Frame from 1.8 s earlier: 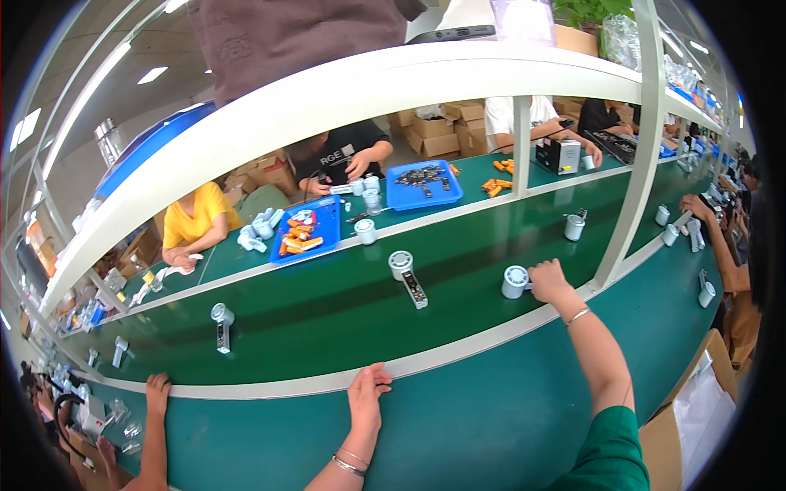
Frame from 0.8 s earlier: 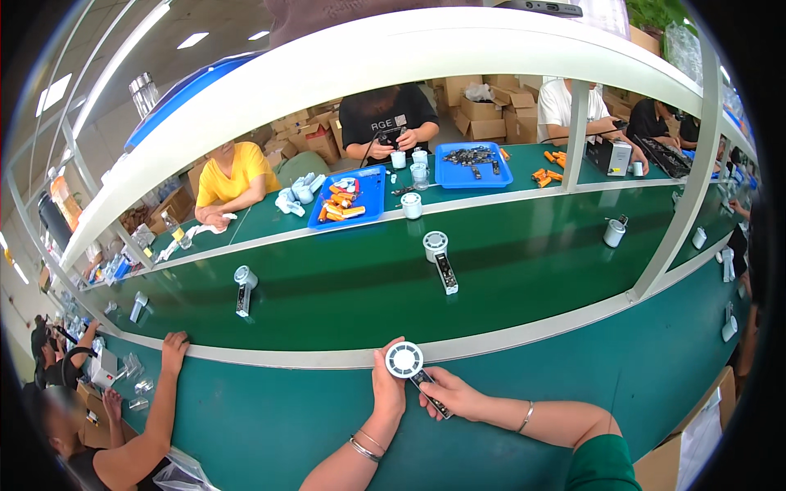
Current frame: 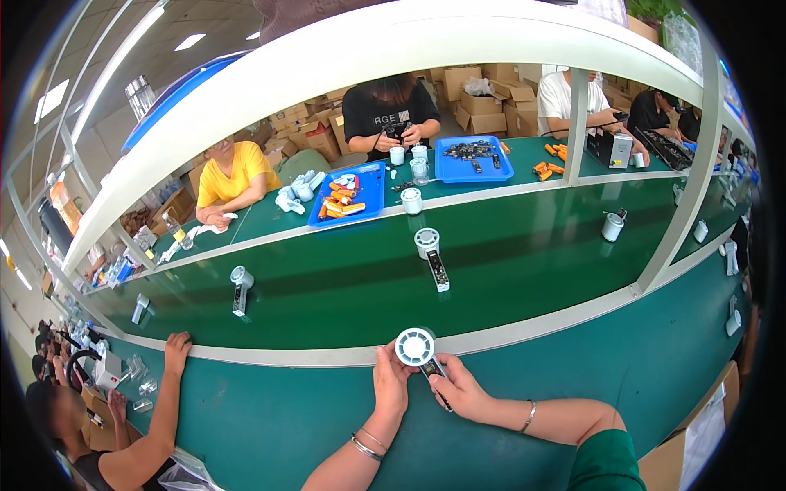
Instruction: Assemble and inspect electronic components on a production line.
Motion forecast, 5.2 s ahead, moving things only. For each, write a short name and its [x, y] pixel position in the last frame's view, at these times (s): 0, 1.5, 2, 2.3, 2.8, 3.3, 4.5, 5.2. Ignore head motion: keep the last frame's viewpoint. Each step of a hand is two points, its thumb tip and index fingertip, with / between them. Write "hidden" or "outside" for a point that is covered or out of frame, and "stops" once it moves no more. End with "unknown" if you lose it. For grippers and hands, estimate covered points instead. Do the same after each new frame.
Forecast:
light blue handheld fan: [421, 356] [446, 332] [447, 332] [446, 332] [446, 333] [448, 330] [432, 343] [432, 339]
left hand: [376, 349]/[405, 338] [383, 348]/[409, 339] [383, 348]/[408, 339] [381, 347]/[408, 340] [383, 347]/[409, 340] [383, 347]/[409, 340] [438, 364]/[445, 354] [433, 356]/[440, 347]
right hand: [432, 379]/[430, 361] [449, 357]/[451, 333] [449, 356]/[451, 331] [449, 356]/[451, 330] [449, 357]/[450, 331] [453, 356]/[452, 328] [436, 372]/[436, 342] [609, 248]/[605, 220]

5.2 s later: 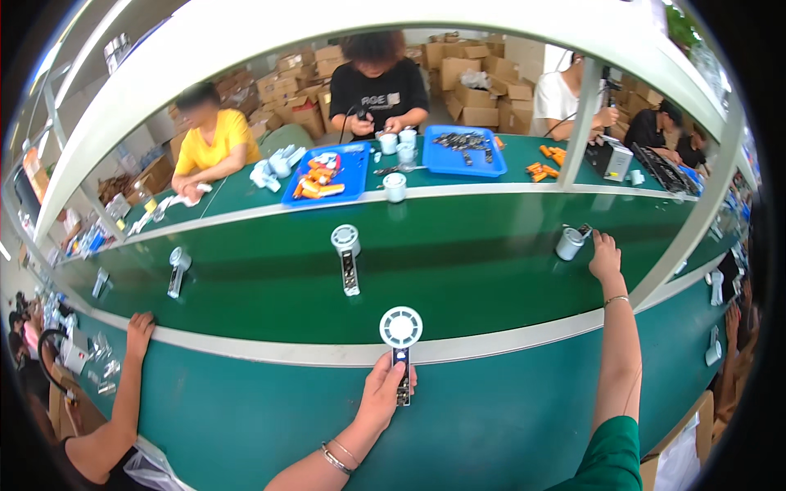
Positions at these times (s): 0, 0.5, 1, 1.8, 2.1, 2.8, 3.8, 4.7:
light blue handheld fan: [400, 344] [397, 344] [397, 343] [383, 347] [383, 351] stops
light blue handheld fan: [572, 242] [566, 244] [561, 255] [447, 340] [455, 339] [460, 344] [462, 332] [463, 332]
left hand: [400, 363]/[409, 353] [397, 363]/[408, 351] [399, 362]/[407, 352] [385, 365]/[397, 361] [388, 370]/[397, 367] [391, 380]/[393, 362] stops
right hand: [598, 260]/[597, 231] [577, 252]/[576, 232] [550, 268]/[558, 265] [455, 364]/[456, 336] [460, 363]/[460, 337] [465, 372]/[470, 337] [470, 358]/[469, 329] [459, 366]/[470, 330]

